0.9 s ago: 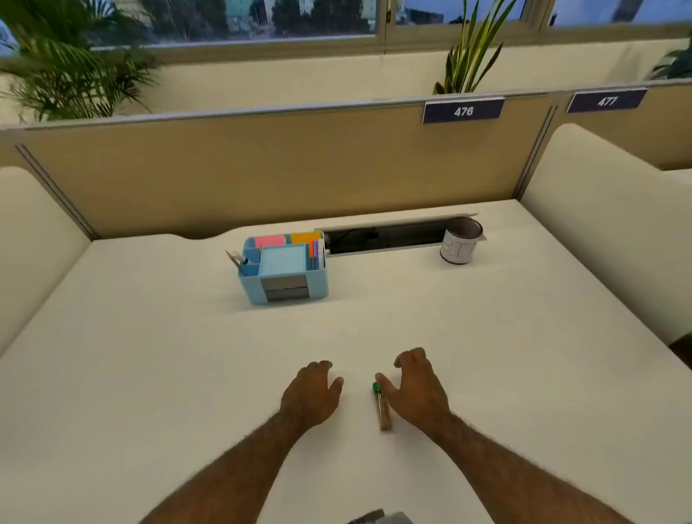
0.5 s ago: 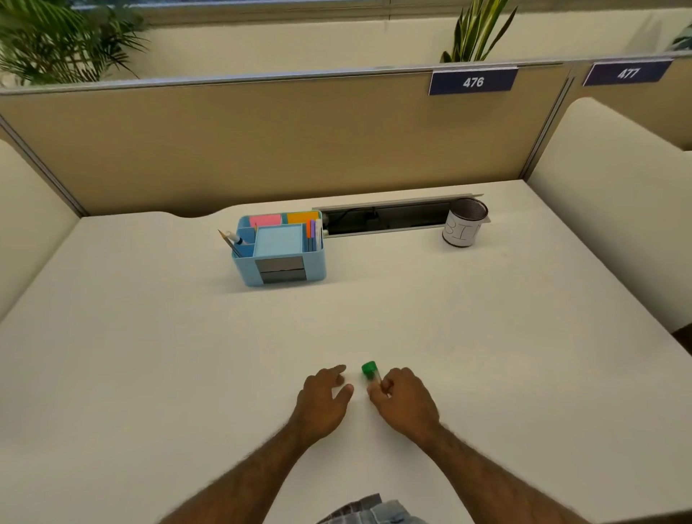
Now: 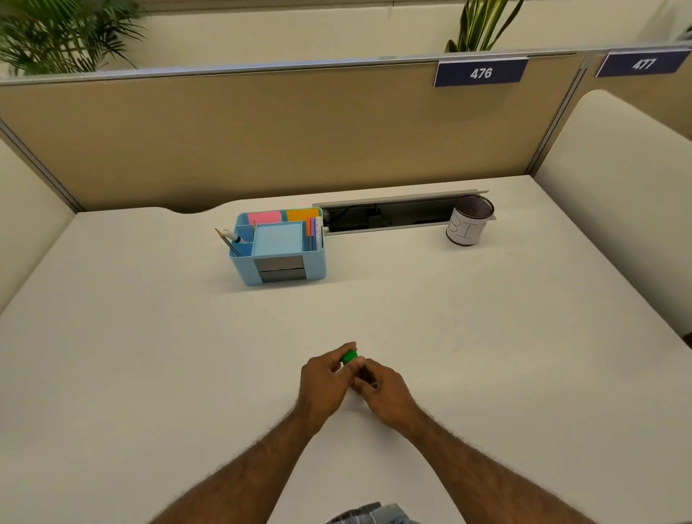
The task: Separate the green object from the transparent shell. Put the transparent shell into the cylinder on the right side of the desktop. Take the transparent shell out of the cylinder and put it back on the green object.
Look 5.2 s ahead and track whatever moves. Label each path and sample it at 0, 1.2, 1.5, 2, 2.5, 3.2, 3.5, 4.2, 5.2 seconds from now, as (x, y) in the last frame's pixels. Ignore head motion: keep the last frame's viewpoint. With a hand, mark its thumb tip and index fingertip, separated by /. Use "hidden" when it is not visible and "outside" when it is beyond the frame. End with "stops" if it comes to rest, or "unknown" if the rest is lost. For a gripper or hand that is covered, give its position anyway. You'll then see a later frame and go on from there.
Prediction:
green cap: (349, 355) (321, 329) (325, 320) (326, 308) (329, 308) (330, 310) (329, 312) (334, 332) (344, 338)
transparent plastic tube: (360, 370) (393, 317) (468, 234) (489, 192) (477, 204) (482, 194) (475, 190) (378, 324) (360, 342)
left hand: (359, 358)/(354, 343) (315, 314)/(326, 328) (319, 303)/(324, 317) (320, 293)/(325, 307) (321, 292)/(326, 307) (324, 292)/(326, 306) (323, 297)/(327, 309) (332, 320)/(337, 325) (339, 324)/(346, 314)
right hand: (348, 377)/(343, 369) (390, 324)/(396, 307) (467, 237)/(486, 220) (488, 193)/(526, 161) (485, 202)/(486, 198) (483, 197)/(495, 190) (473, 196)/(477, 189) (379, 334)/(377, 320) (353, 346)/(349, 329)

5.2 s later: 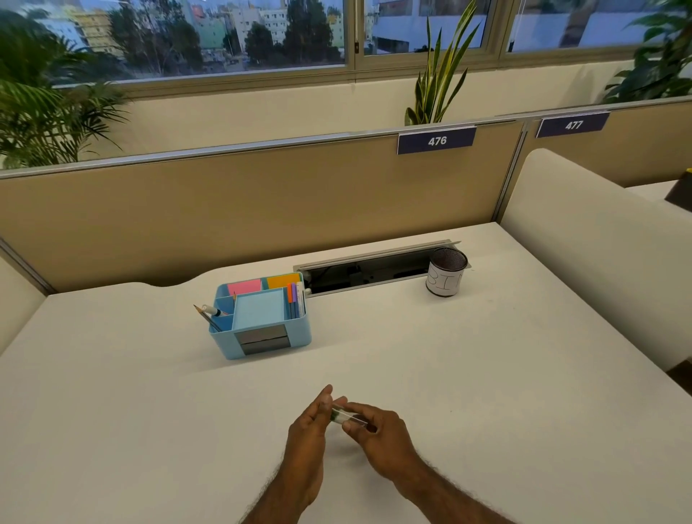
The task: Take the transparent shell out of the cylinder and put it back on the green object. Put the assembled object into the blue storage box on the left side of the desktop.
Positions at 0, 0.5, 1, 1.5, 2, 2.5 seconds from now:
green cap: (333, 413) (324, 388) (316, 365) (309, 342) (293, 292) (275, 306)
transparent plastic tube: (349, 417) (337, 414) (333, 408) (315, 364) (275, 297) (256, 311)
left hand: (327, 399)/(333, 386) (320, 398)/(332, 387) (318, 395)/(330, 382) (293, 339)/(275, 328) (265, 349)/(242, 321) (265, 349)/(241, 321)
right hand: (342, 422)/(337, 403) (338, 408)/(327, 421) (336, 394)/(318, 417) (303, 357)/(309, 343) (284, 304)/(289, 289) (268, 311)/(272, 298)

